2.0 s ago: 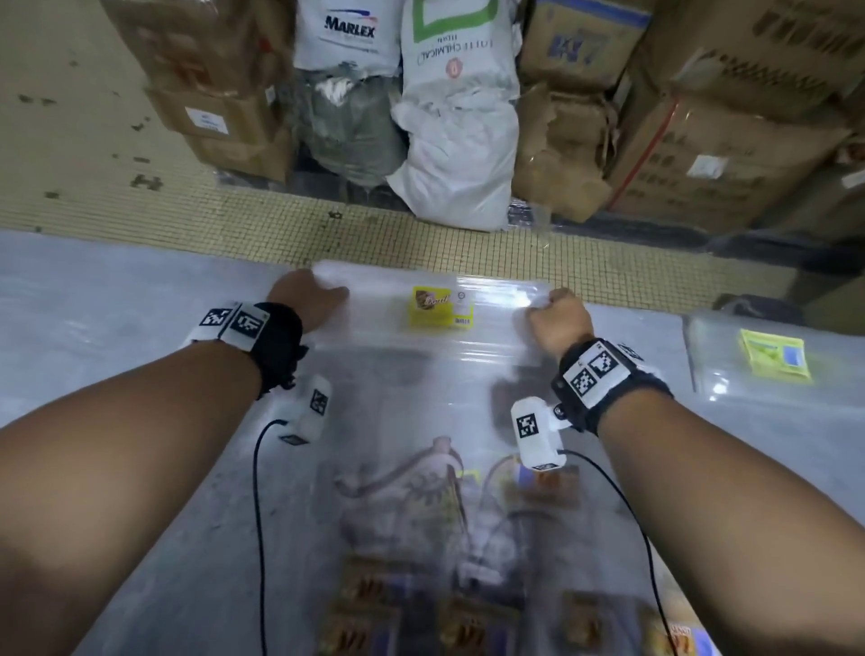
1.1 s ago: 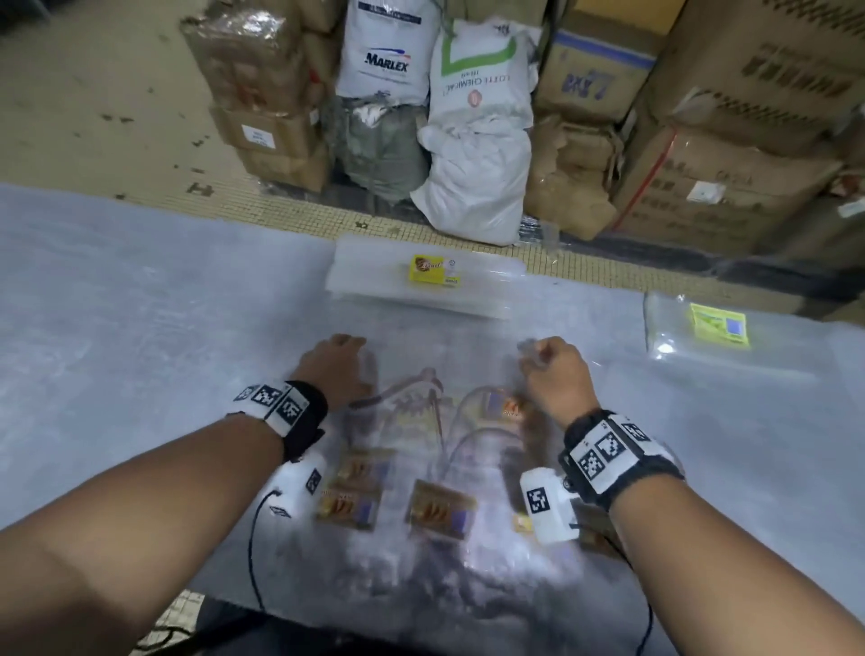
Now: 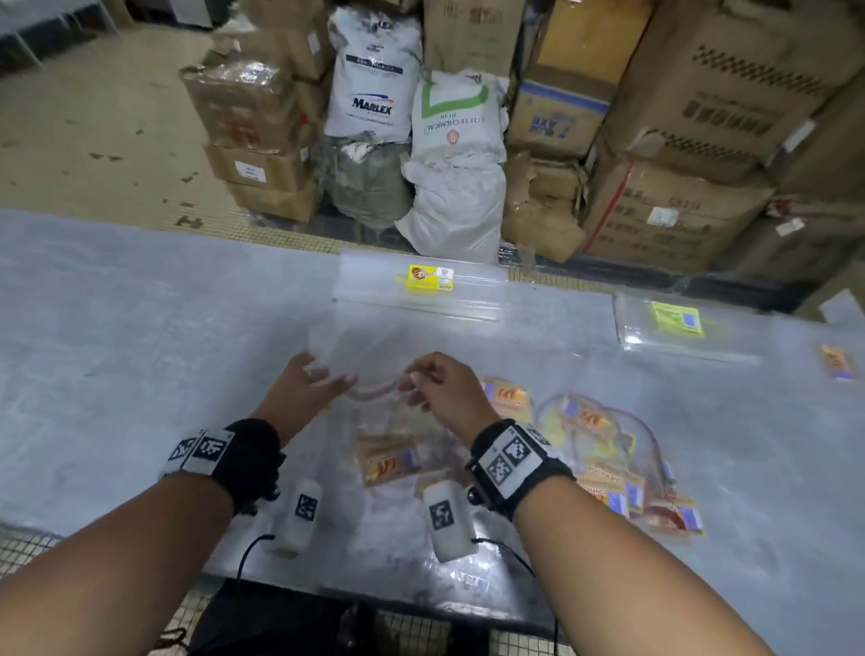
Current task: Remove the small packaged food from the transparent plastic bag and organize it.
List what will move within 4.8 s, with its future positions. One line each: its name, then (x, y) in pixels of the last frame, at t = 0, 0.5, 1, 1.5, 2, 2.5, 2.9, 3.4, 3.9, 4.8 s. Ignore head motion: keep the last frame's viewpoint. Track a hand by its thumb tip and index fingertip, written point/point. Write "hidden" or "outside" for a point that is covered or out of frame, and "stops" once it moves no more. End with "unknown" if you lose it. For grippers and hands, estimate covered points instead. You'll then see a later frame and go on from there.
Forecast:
bunch of clear bags with orange labels: (385, 446) (376, 452) (383, 455) (388, 456) (400, 443) (456, 429) (459, 428) (442, 446) (446, 452) (439, 432)
left hand: (349, 375)/(323, 357) (327, 383)/(329, 382) (358, 380)/(364, 379) (367, 378)/(371, 378) (376, 361)/(382, 362) (464, 309)/(471, 312) (447, 307)/(455, 309) (414, 343)/(417, 341) (439, 353)/(445, 358) (419, 329)/(426, 336)
right hand: (420, 377)/(411, 374) (536, 404)/(580, 389) (561, 421)/(579, 402) (573, 422)/(583, 413) (575, 405)/(599, 394) (536, 366)/(530, 353) (557, 426)/(595, 387) (572, 406)/(575, 387) (465, 410)/(469, 372) (461, 322)/(458, 271)

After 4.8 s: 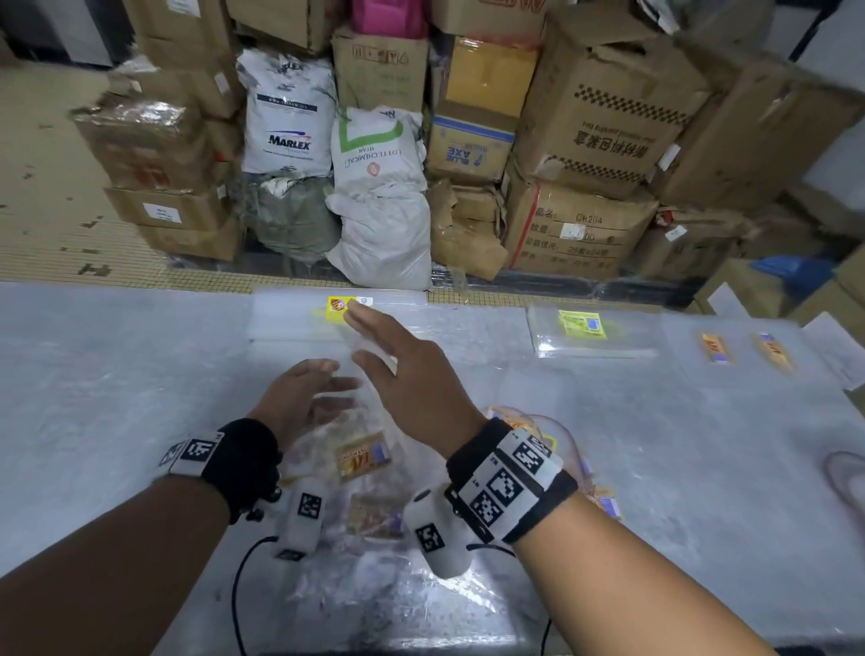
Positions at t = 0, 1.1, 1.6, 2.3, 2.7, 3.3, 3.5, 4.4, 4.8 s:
bunch of clear bags with orange labels: (364, 464) (341, 453) (335, 488) (333, 484) (333, 485) (309, 481) (295, 489) (264, 486) (280, 487)
left hand: (332, 362)/(341, 368) (320, 369)/(325, 380) (316, 377)/(343, 384) (291, 403)/(303, 383) (276, 419)/(288, 401) (322, 377)/(342, 401) (307, 389)/(318, 393) (199, 428)/(209, 423) (269, 412)/(284, 402)
right hand: (362, 352)/(354, 303) (331, 337)/(322, 284) (297, 409)/(293, 337) (438, 401)/(474, 372) (486, 429)/(488, 414) (316, 427)/(310, 399) (306, 431)/(299, 400) (430, 433)/(419, 414) (304, 409)/(304, 386)

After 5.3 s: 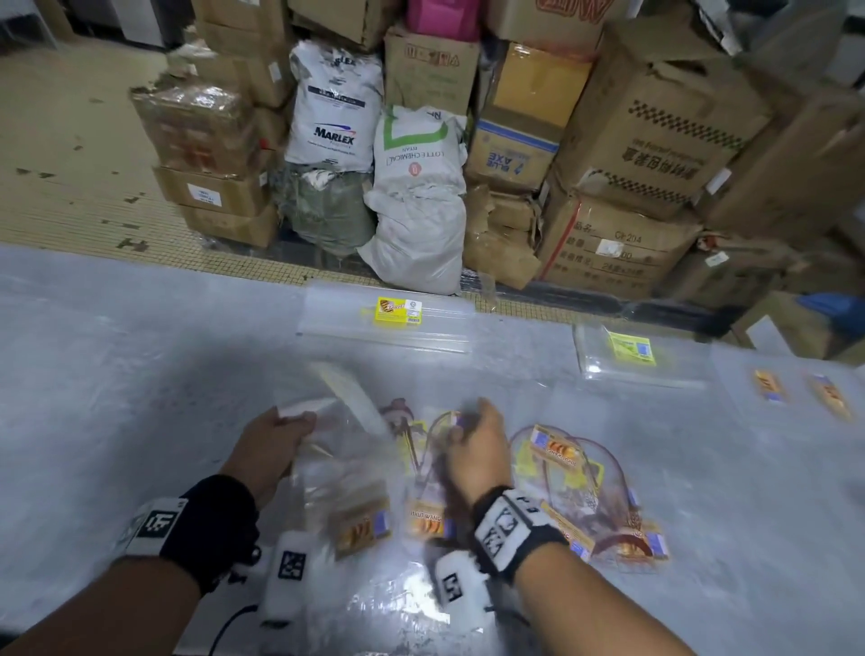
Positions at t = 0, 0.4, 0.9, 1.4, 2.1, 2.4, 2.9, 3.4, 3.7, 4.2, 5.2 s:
bunch of clear bags with orange labels: (351, 494) (354, 494) (336, 495) (332, 494) (336, 495) (312, 509) (279, 506) (284, 510) (290, 513) (297, 518) (278, 504)
left hand: (313, 417)/(320, 418) (317, 422)/(322, 421) (347, 399)/(364, 409) (294, 416)/(292, 416) (332, 398)/(339, 404) (307, 394)/(335, 407) (230, 447)/(234, 443) (252, 442)/(253, 440) (264, 451)/(272, 443) (260, 451)/(259, 445) (246, 436)/(249, 432)
right hand: (451, 429)/(470, 404) (536, 447)/(546, 435) (347, 438)/(354, 408) (531, 441)/(578, 434) (336, 436)/(355, 398) (302, 451)/(328, 402) (441, 432)/(475, 409) (338, 438)/(340, 407) (310, 457)/(319, 416) (386, 442)/(412, 406) (381, 436)/(424, 403)

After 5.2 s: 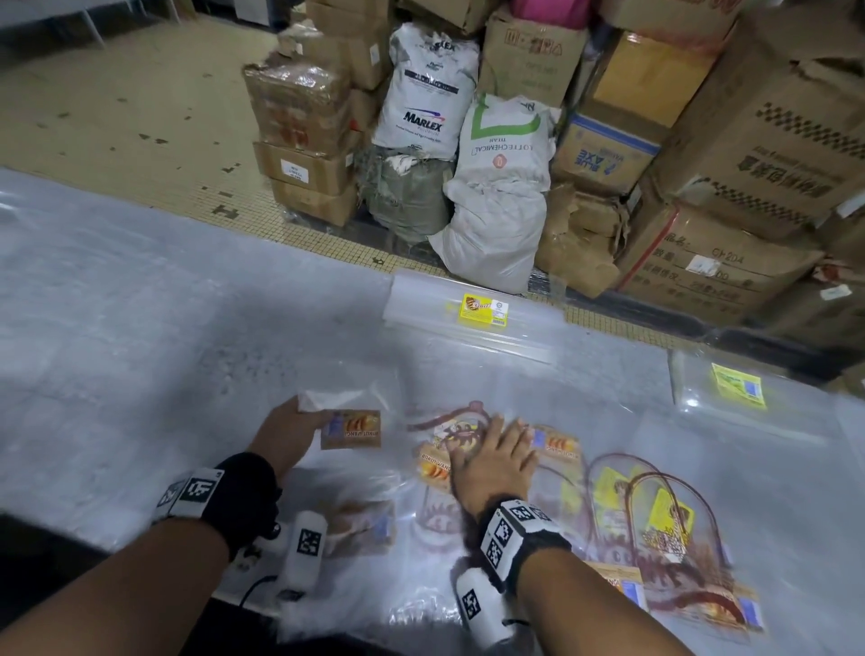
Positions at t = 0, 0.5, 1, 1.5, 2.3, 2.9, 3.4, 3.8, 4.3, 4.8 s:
bunch of clear bags with orange labels: (354, 487) (366, 477) (368, 489) (402, 493) (436, 492) (417, 490) (373, 468) (375, 476) (383, 477) (344, 490)
left hand: (331, 415)/(335, 412) (343, 403)/(348, 405) (375, 399)/(397, 417) (380, 416)/(369, 427) (403, 422)/(390, 428) (422, 429)/(416, 422) (355, 413)/(346, 414) (349, 427)/(338, 431) (356, 423)/(346, 424) (355, 420)/(358, 424)
right hand: (457, 437)/(503, 410) (466, 432)/(456, 402) (385, 448)/(376, 417) (550, 456)/(581, 438) (515, 434)/(510, 408) (451, 420)/(473, 403) (509, 447)/(542, 426) (525, 435)/(523, 420) (520, 390)/(523, 372) (358, 428)/(359, 416)

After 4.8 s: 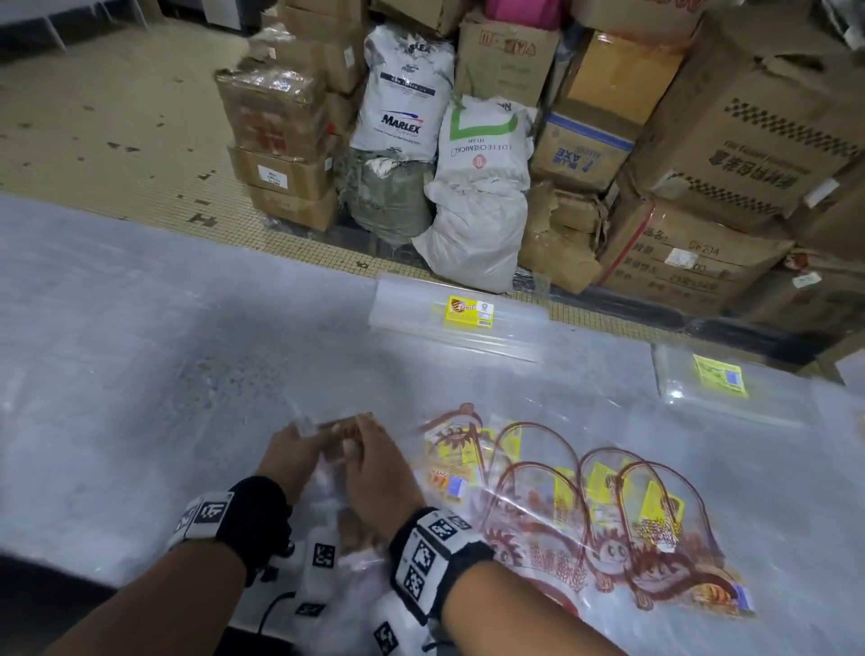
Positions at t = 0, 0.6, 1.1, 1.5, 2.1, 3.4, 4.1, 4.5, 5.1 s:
bunch of clear bags with orange labels: (335, 500) (291, 490) (312, 484) (330, 501) (349, 482) (456, 456) (476, 411) (518, 480) (499, 498)
pile of clear bags with red print: (568, 514) (568, 514) (568, 514) (568, 514) (568, 514) (581, 522) (574, 530) (611, 527) (608, 534)
left hand: (344, 429)/(348, 432) (266, 437)/(260, 434) (291, 426)/(286, 423) (316, 437)/(319, 433) (333, 432)/(333, 424) (439, 405)/(436, 402) (471, 353)/(475, 337) (487, 435)/(499, 435) (498, 452)/(477, 426)
right hand: (348, 437)/(348, 425) (458, 428)/(455, 405) (398, 432)/(384, 403) (359, 481)/(354, 439) (390, 434)/(414, 414) (618, 474)/(639, 455) (644, 465)/(653, 449) (677, 496)/(709, 480) (716, 508)/(749, 518)

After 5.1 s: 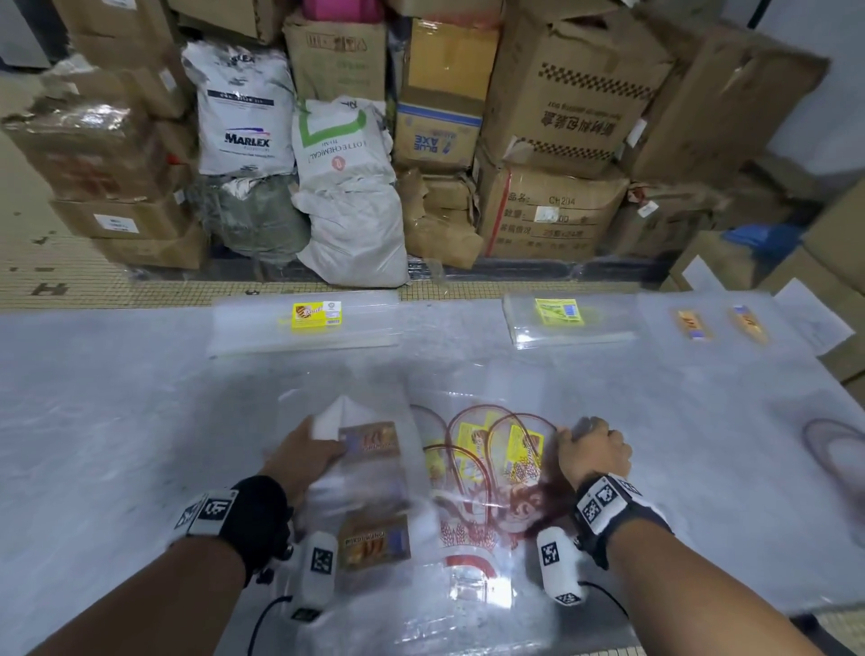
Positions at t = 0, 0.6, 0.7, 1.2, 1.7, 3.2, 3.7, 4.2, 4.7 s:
bunch of clear bags with orange labels: (369, 487) (416, 445) (420, 434) (454, 386) (444, 432) (457, 430) (436, 442) (437, 441) (459, 446)
pile of clear bags with red print: (476, 484) (445, 520) stops
left hand: (355, 443)/(337, 424) (394, 405)/(397, 383) (400, 394)/(401, 386) (441, 392)/(431, 374) (405, 415)/(405, 388) (407, 386)/(394, 346) (334, 406)/(323, 410) (349, 417)/(341, 425) (381, 419)/(350, 398)
right hand: (566, 428)/(596, 427) (456, 409)/(446, 412) (450, 413)/(441, 395) (478, 385)/(486, 359) (558, 384)/(537, 389) (524, 414)/(518, 402) (505, 417)/(505, 408) (519, 397)/(524, 407) (512, 428)/(512, 418)

